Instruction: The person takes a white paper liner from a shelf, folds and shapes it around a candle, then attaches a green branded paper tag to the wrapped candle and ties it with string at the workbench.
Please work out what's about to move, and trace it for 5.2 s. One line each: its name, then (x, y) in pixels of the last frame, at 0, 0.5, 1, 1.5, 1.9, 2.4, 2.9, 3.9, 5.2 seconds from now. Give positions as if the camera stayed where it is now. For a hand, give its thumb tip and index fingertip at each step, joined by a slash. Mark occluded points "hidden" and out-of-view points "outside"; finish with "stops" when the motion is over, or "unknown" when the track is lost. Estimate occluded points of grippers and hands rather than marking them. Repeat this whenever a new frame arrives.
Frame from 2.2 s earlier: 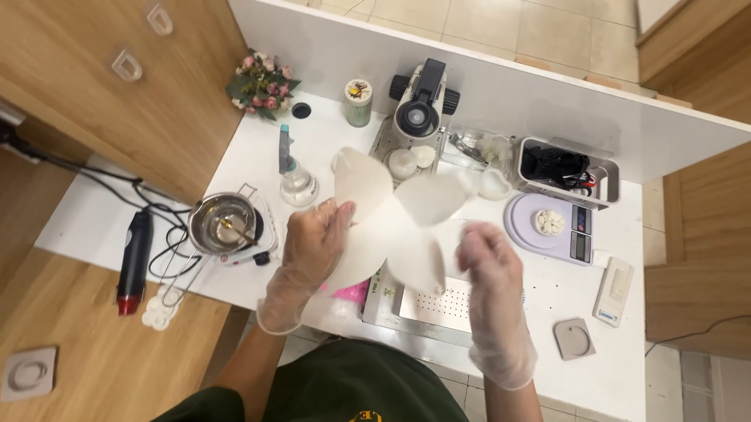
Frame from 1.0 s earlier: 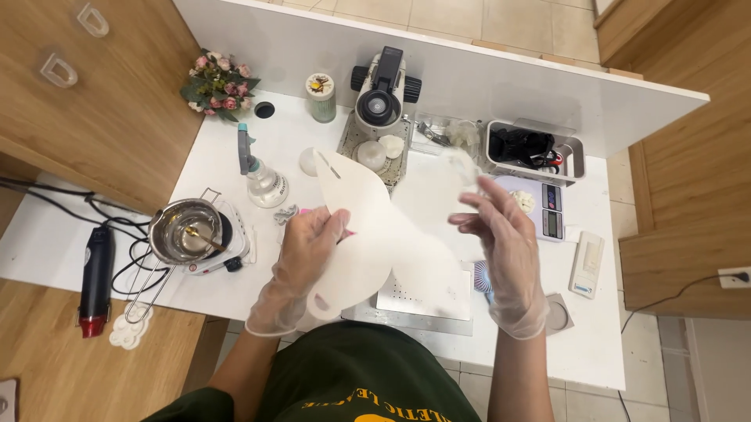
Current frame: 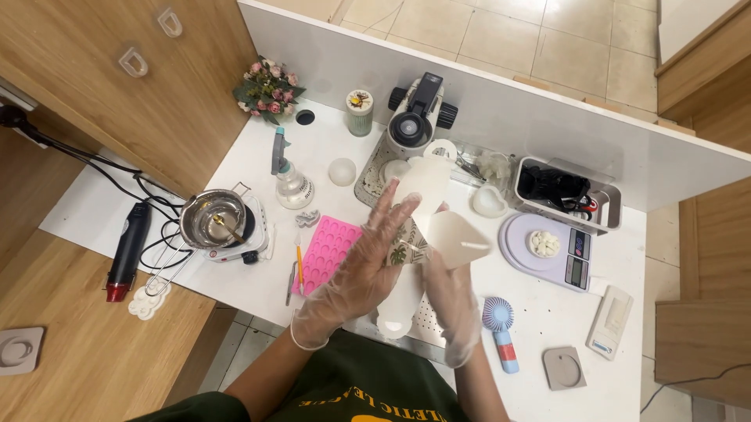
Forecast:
white and green petal-shaped paper box: (417, 238) (411, 274) (421, 268) (418, 281) (416, 250) (414, 257) (395, 242) (404, 275) (402, 295)
left hand: (400, 240)/(398, 192) (391, 249)/(404, 224) (389, 228)/(356, 144) (428, 254)/(426, 235) (416, 245)/(415, 237) (416, 242)/(409, 230) (349, 191)/(351, 195) (410, 238)/(414, 188) (410, 252)/(409, 216)
right hand: (430, 241)/(447, 207) (479, 238)/(481, 205) (450, 233)/(446, 182) (450, 226)/(453, 208) (433, 243)/(420, 228) (425, 253)/(420, 241) (483, 224)/(495, 196) (433, 246)/(439, 217) (422, 265)/(443, 212)

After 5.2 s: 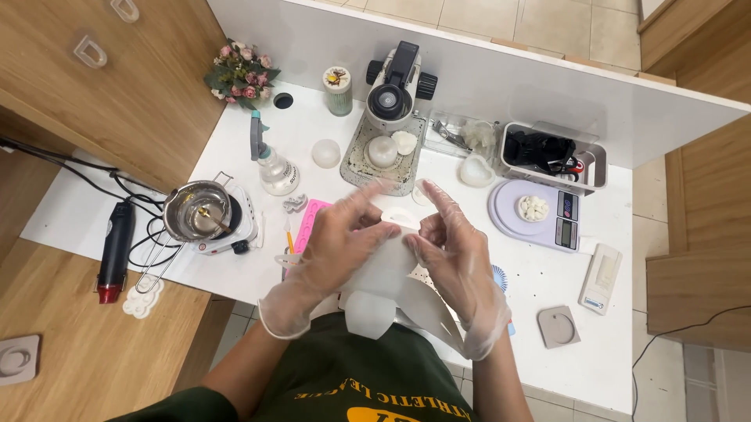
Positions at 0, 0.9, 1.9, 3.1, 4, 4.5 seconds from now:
white and green petal-shaped paper box: (391, 272) (373, 280) (347, 251) (343, 275) (323, 286) (334, 271)
left hand: (395, 229)/(391, 193) (323, 223)/(322, 216) (301, 209)/(312, 192) (346, 238)/(354, 225) (335, 238)/(347, 230) (345, 223)/(354, 216)
right hand: (409, 241)/(426, 186) (393, 282)/(388, 257) (360, 268)/(383, 205) (348, 286)/(372, 219) (338, 264)/(351, 225) (356, 239)/(373, 212)

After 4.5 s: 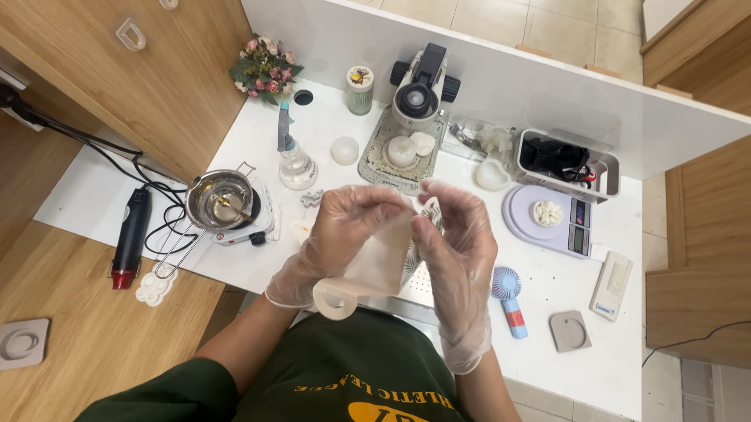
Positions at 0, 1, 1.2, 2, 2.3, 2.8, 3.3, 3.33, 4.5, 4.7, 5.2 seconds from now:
white and green petal-shaped paper box: (387, 256) (415, 233) (419, 228) (423, 207) (403, 216) (400, 221) (459, 200) (459, 200) (415, 207) (414, 213) (411, 226)
left hand: (396, 212)/(406, 205) (383, 188)/(403, 180) (399, 200)/(425, 193) (402, 231)/(406, 213) (376, 187)/(398, 211) (396, 212)/(404, 224) (331, 179)/(332, 155) (331, 182)/(325, 153) (394, 201)/(383, 153) (393, 202)/(403, 157) (395, 197)/(413, 181)
right hand: (417, 224)/(431, 200) (459, 207)/(466, 177) (447, 210)/(462, 166) (452, 197)/(481, 162) (410, 248)/(446, 165) (395, 261)/(422, 178) (499, 201)/(539, 171) (507, 200)/(538, 173) (452, 189)/(432, 207) (433, 188)/(424, 214) (422, 202)/(430, 232)

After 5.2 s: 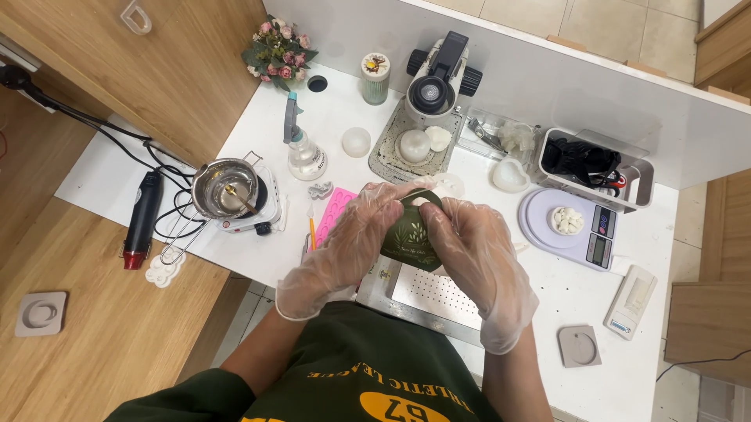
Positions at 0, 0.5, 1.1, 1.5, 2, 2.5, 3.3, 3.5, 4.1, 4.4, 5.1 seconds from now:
white and green petal-shaped paper box: (413, 232) (405, 254) (401, 246) (404, 246) (409, 215) (409, 218) (409, 184) (416, 189) (418, 196) (418, 198) (401, 184)
left hand: (396, 202)/(419, 182) (397, 205)/(409, 193) (398, 200)/(397, 205) (404, 204)/(400, 206) (411, 217)/(410, 211) (399, 205)/(400, 198) (367, 166)/(385, 151) (376, 170)/(403, 156) (391, 197)/(405, 163) (399, 206)/(410, 194) (404, 207)/(406, 201)
right hand: (426, 206)/(434, 239) (411, 219)/(408, 241) (416, 222)/(417, 231) (422, 224)/(421, 223) (426, 210)/(431, 214) (418, 215)/(417, 221) (409, 212)/(404, 202) (407, 220)/(393, 203) (414, 219)/(408, 215) (411, 221)/(407, 216) (422, 212)/(413, 221)

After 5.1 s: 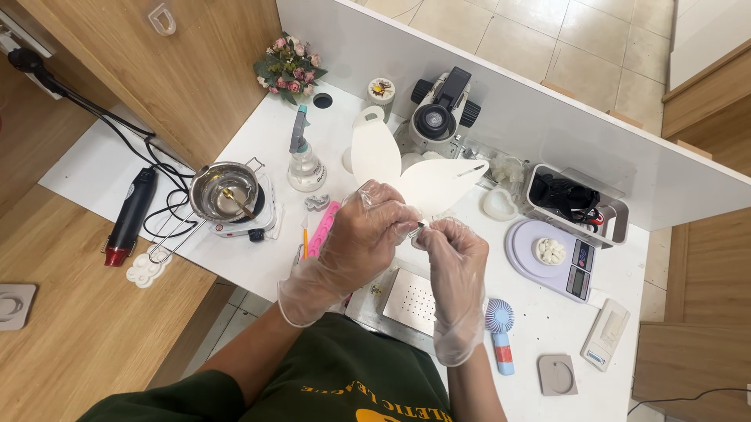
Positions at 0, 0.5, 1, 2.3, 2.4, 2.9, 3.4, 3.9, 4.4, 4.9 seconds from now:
white and green petal-shaped paper box: (407, 202) (410, 235) (419, 226) (415, 213) (417, 215) (389, 291) (430, 285) (442, 264) (397, 260) (383, 247)
left hand: (409, 223)/(412, 217) (408, 211)/(410, 204) (409, 210)/(405, 208) (403, 220)/(397, 216) (403, 226)/(396, 220) (382, 257)/(383, 258) (391, 238)/(398, 239) (375, 262)/(378, 170) (378, 219)/(396, 186) (365, 205)/(388, 182)
right hand: (424, 230)/(414, 238) (415, 242)/(428, 204) (414, 240)/(432, 198) (402, 242)/(408, 257) (399, 246)/(406, 259) (517, 261)/(531, 224) (482, 273)/(480, 211) (509, 243)/(527, 199) (427, 262)/(449, 210) (391, 266)/(391, 216)

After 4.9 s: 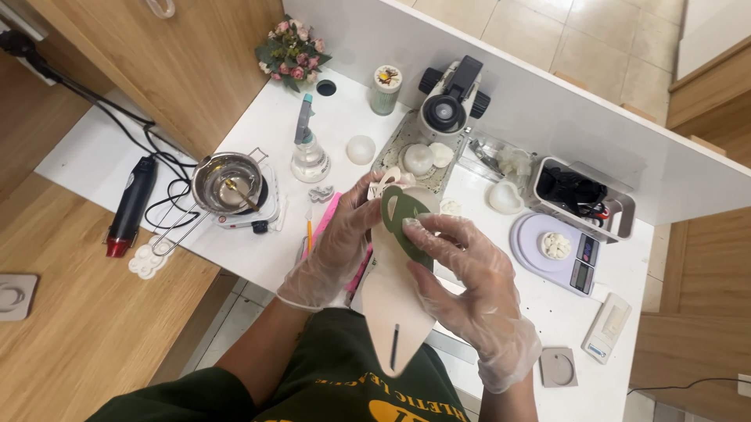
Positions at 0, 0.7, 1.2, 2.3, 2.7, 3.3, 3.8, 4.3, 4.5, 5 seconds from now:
white and green petal-shaped paper box: (397, 252) (395, 251) (391, 251) (394, 256) (390, 256) (391, 261) (401, 254) (404, 254) (401, 253) (414, 261)
left hand: (380, 209)/(400, 182) (390, 208)/(406, 188) (391, 206)/(396, 184) (397, 206)/(398, 189) (399, 218)/(399, 196) (401, 232)/(407, 199) (400, 219)/(410, 201) (404, 221)/(413, 205) (404, 221)/(412, 205) (403, 213)/(405, 205)
right hand: (405, 273)/(408, 221) (410, 249)/(404, 216) (411, 237)/(415, 204) (404, 241)/(410, 194) (387, 243)/(391, 244) (390, 240)/(396, 245) (400, 236)/(410, 223) (398, 244)/(404, 231) (402, 235)/(408, 221) (430, 245)/(431, 230)

